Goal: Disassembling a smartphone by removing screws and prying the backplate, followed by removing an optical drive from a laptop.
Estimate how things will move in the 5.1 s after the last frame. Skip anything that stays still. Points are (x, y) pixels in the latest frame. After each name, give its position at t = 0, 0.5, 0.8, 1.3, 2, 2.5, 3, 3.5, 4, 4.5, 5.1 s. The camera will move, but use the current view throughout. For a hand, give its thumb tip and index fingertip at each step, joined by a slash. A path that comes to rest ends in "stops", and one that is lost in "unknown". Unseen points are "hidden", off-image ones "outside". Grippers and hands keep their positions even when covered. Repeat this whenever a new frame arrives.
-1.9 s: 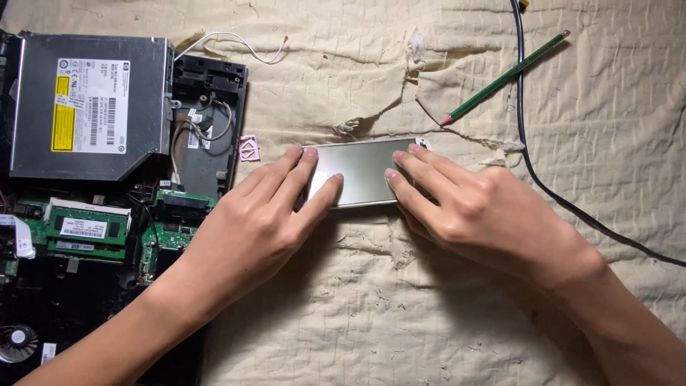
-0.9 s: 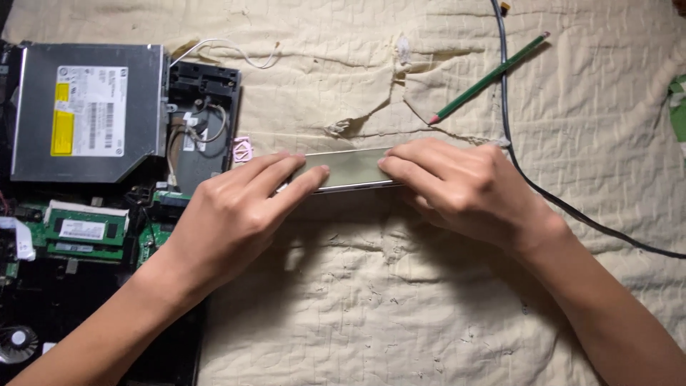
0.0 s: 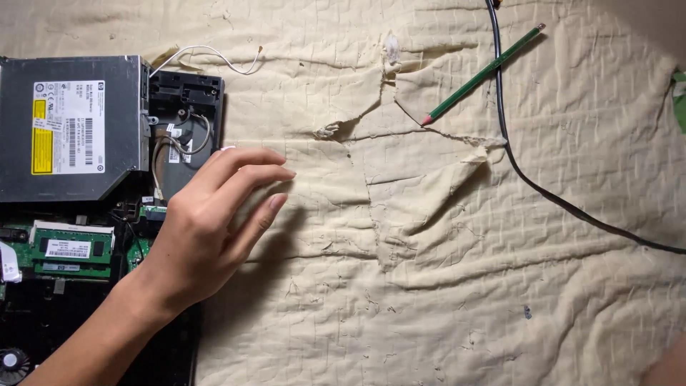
pink Samsung smartphone: (484, 116) (613, 59) (613, 58) (604, 23) stops
laptop optical drive: (70, 128) (70, 128) (70, 128) (70, 128) (95, 117) (101, 112) (107, 114) (99, 121) (104, 134) (363, 190) (369, 206)
silver drive cover with label: (70, 128) (70, 128) (70, 128) (70, 128) (103, 115) (107, 111) (112, 113) (102, 121) (107, 133) (372, 189) (372, 206)
small white screwdriver: hidden hidden hidden hidden (661, 47) (632, 58) (621, 67) (611, 72) (606, 74) (604, 79) (617, 73)
left hand: (281, 197)/(286, 176) (285, 197)/(291, 176) (296, 209)/(297, 180) (238, 166)/(232, 139) (159, 188)/(83, 55) (166, 184)/(87, 52) (154, 182)/(90, 47) (154, 179)/(60, 38) (162, 192)/(145, 68) (345, 183)/(439, 181) (370, 260)/(366, 148)

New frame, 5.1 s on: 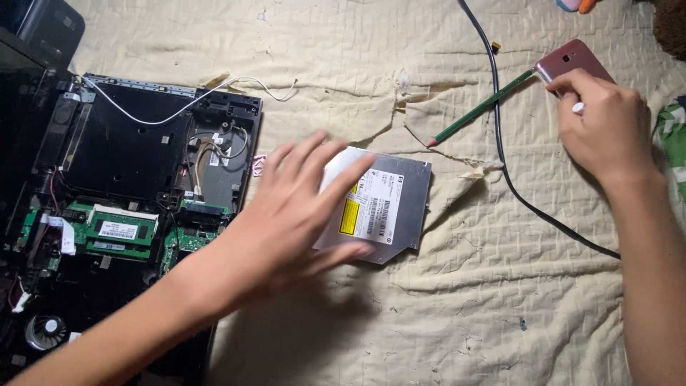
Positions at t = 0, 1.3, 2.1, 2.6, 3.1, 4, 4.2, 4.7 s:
small white screwdriver: (579, 107) hidden (410, 247) (410, 250) hidden hidden hidden hidden
left hand: (372, 249)/(370, 152) (341, 317)/(352, 250) (340, 317)/(350, 246) (339, 315)/(350, 247) (339, 314)/(349, 245) (339, 317)/(349, 250) stops
right hand: (577, 97)/(559, 89) (437, 251)/(442, 248) (419, 260)/(431, 255) (421, 265)/(436, 260) (419, 265)/(394, 233) (437, 270)/(406, 257) (389, 260)/(418, 260) (403, 265)/(413, 254)

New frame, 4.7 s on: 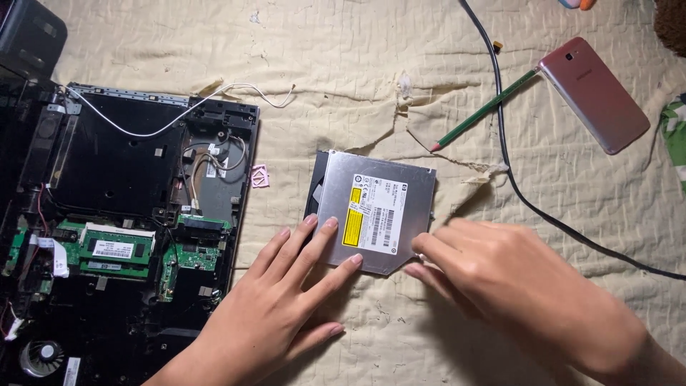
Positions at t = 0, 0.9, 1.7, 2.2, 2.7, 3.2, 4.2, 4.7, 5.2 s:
small white screwdriver: hidden (429, 249) (427, 253) (455, 251) (495, 248) (461, 157) (374, 90) (360, 72) (392, 87)
tiny dark screw: hidden hidden hidden hidden (431, 238) (430, 152) (326, 86) (319, 84) (319, 84)
right hand: (415, 270)/(425, 258) (432, 264)/(418, 229) (429, 265)/(416, 237) (438, 270)/(412, 233) (454, 266)/(455, 240) (465, 169)/(477, 160) (361, 101)/(345, 85) (362, 88)/(354, 74) (398, 96)/(365, 64)

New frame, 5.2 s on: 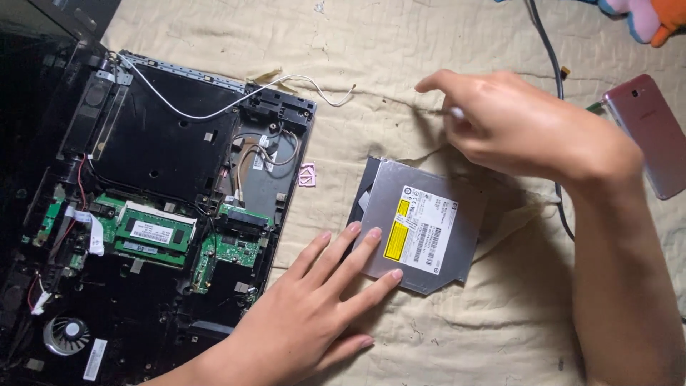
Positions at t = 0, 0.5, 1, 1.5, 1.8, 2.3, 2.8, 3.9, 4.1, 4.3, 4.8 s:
small white screwdriver: (457, 113) (397, 154) (392, 155) (394, 154) (392, 155) (394, 155) (391, 154) (390, 159) stops
right hand: (464, 123)/(431, 87) (405, 145)/(417, 143) (397, 148)/(409, 146) (397, 144)/(416, 146) (397, 146)/(410, 148) (398, 144)/(417, 147) (392, 137)/(410, 147) (381, 149)/(350, 95) (378, 138)/(390, 133) (409, 153)/(380, 106) (388, 139)/(394, 141)

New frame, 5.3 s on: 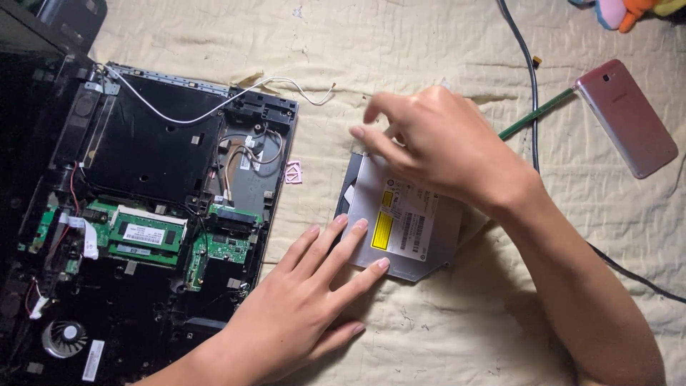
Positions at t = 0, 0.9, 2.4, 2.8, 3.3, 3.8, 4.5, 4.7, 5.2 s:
small white screwdriver: (372, 152) (373, 153) (407, 101) (395, 71) (403, 81) (413, 109) (422, 95) (432, 96) (399, 180)
tiny dark screw: hidden hidden (376, 88) (380, 57) (393, 78) (392, 97) (390, 120) stops
right hand: (362, 130)/(376, 126) (379, 147)/(364, 126) (419, 110)/(403, 109) (393, 85)/(392, 116) (401, 88)/(399, 83) (390, 112)/(398, 110) (409, 111)/(408, 93) (434, 106)/(417, 93) (400, 180)/(401, 164)

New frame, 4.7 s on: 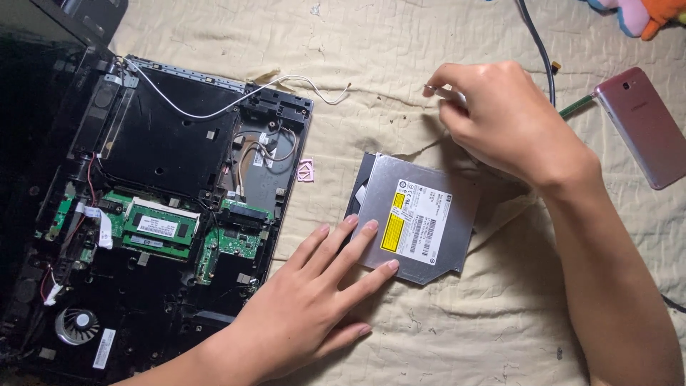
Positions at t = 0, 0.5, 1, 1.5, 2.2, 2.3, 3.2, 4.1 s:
silver drive cover with label: (414, 219) (414, 219) (414, 219) (406, 228) (406, 245) (406, 250) (648, 138) (645, 153)
small white screwdriver: (448, 94) (411, 178) (421, 195) (417, 199) (419, 213) (424, 215) hidden (559, 214)
left hand: (373, 326)/(396, 260) (372, 326)/(393, 258) (378, 318)/(383, 243) (378, 313)/(375, 230) (373, 306)/(363, 221) (375, 308)/(364, 218) (377, 318)/(378, 236) (378, 320)/(381, 240)
right hand: (450, 105)/(433, 91) (412, 179)/(414, 163) (389, 217)/(408, 159) (389, 190)/(413, 171) (406, 194)/(420, 179) (405, 196)/(426, 179) (673, 288)/(679, 245) (536, 217)/(544, 207)

